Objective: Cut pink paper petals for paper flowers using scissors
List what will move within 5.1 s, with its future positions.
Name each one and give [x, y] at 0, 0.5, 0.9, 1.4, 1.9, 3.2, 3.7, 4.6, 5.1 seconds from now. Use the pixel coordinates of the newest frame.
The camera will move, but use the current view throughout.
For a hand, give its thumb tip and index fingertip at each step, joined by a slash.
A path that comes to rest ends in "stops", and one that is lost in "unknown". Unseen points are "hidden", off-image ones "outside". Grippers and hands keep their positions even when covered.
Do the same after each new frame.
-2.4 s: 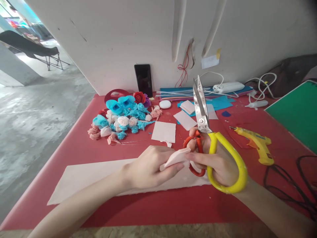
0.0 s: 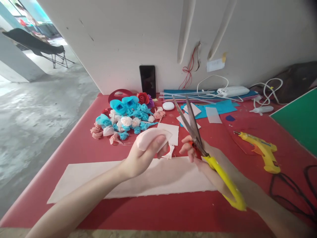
scissors with yellow and red handles: [202, 151] [198, 158] [199, 161] [200, 162] [202, 161] [199, 158] [202, 159] [203, 159] [205, 159]
folded pink paper petal stack: [153, 137] [145, 145] [145, 150] [145, 151] [145, 149] [148, 146] stops
left hand: [165, 136]/[163, 155] [162, 145]/[169, 157] [165, 151]/[163, 167] [164, 152]/[168, 165] [166, 151]/[159, 167] [164, 148]/[163, 163] stops
right hand: [192, 156]/[185, 143] [201, 161]/[188, 152] [204, 163]/[189, 155] [207, 161]/[191, 156] [210, 160]/[195, 156] [205, 163]/[191, 157] [206, 163]/[192, 158] [209, 160]/[196, 156] [210, 160]/[199, 159]

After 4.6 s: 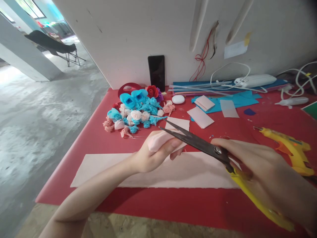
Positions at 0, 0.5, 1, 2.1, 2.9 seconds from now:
scissors with yellow and red handles: [221, 155] [223, 155] hidden [222, 137] [216, 129]
folded pink paper petal stack: [161, 139] [162, 139] [170, 138] [192, 154] [194, 156]
left hand: [179, 140]/[176, 159] [180, 140]/[174, 159] [183, 139]/[179, 159] [198, 160]/[188, 163] [197, 159]/[180, 172]

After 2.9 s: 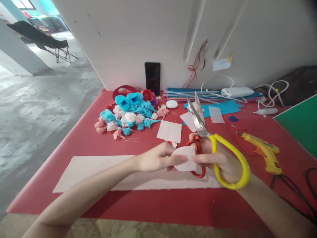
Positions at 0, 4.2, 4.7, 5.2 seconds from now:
scissors with yellow and red handles: [204, 132] hidden hidden [203, 158]
folded pink paper petal stack: [185, 157] [161, 120] [164, 121] [167, 123]
left hand: [187, 159]/[172, 173] [159, 120]/[151, 142] [161, 121]/[154, 146] [163, 124]/[155, 149]

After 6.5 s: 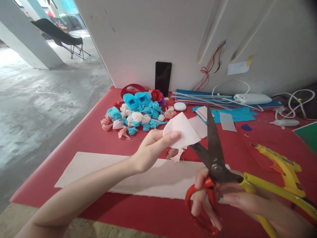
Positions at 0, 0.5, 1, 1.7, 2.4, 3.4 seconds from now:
folded pink paper petal stack: [182, 131] [187, 135] [188, 137] [187, 135] [190, 142] [189, 140]
left hand: [178, 132]/[166, 159] [185, 138]/[170, 164] [186, 139]/[172, 163] [184, 135]/[169, 159] [188, 144]/[171, 166] [186, 141]/[171, 165]
right hand: [211, 191]/[198, 190] [204, 189]/[193, 188] unknown

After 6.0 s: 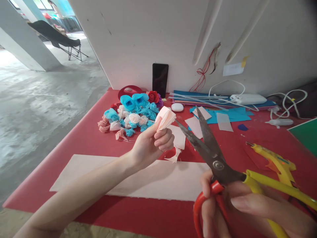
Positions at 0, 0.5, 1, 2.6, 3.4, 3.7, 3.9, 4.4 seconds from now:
scissors with yellow and red handles: [221, 170] [220, 169] [219, 173] hidden [212, 177] [210, 173] [209, 174] [215, 158]
folded pink paper petal stack: [166, 118] [167, 119] [171, 126] [182, 142] [181, 141] [184, 146] [185, 146] [181, 140]
left hand: [165, 122]/[153, 140] [168, 125]/[155, 141] [168, 127]/[160, 152] [178, 144]/[167, 169] [178, 140]/[162, 165] [182, 145]/[164, 169] [183, 146]/[165, 169] [178, 140]/[165, 165]

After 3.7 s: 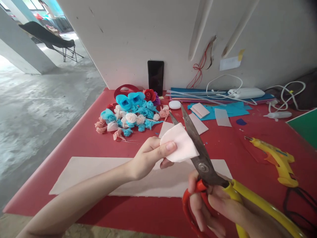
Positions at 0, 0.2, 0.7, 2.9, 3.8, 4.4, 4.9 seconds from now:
scissors with yellow and red handles: [206, 170] [205, 170] [212, 155] [203, 175] stops
folded pink paper petal stack: [179, 143] [180, 144] [176, 138] [209, 196] [209, 197] [207, 195] [205, 188]
left hand: [176, 142]/[160, 167] [178, 144]/[162, 168] [173, 138]/[161, 164] [198, 194]/[214, 220] [191, 193]/[192, 200] [179, 201]/[217, 221] [203, 214]/[208, 221]
right hand: [203, 188]/[190, 194] [197, 179]/[186, 196] [202, 170]/[209, 185] [195, 199]/[223, 213] [195, 208]/[224, 216] [199, 200]/[220, 214] [198, 192]/[221, 208]

